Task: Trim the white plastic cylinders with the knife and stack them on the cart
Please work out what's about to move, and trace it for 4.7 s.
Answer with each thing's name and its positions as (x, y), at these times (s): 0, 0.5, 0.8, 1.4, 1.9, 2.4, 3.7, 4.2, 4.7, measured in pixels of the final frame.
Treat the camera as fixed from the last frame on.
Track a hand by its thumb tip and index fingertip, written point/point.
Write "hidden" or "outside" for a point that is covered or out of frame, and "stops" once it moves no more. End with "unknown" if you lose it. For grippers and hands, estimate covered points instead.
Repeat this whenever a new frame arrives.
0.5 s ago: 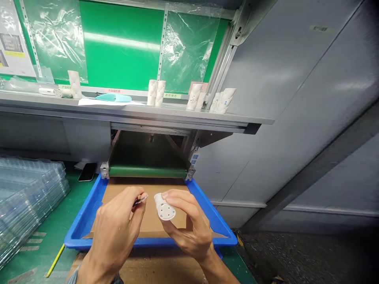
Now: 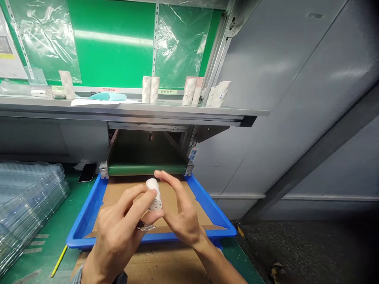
white plastic cylinder: (154, 194) (162, 187) (159, 192) (155, 196) (159, 193) (159, 190) hidden hidden hidden
pink utility knife: (143, 227) (137, 204) (141, 198) (142, 199) (143, 202) (141, 208) hidden hidden hidden
left hand: (155, 209)/(156, 193) (146, 199)/(142, 198) (155, 200)/(143, 202) (157, 202)/(139, 208) (158, 202)/(145, 210) (157, 202)/(153, 186) unknown
right hand: (159, 198)/(161, 173) (158, 193)/(160, 179) (157, 197)/(157, 184) (155, 201)/(154, 188) (156, 199)/(158, 186) (166, 186)/(162, 174) unknown

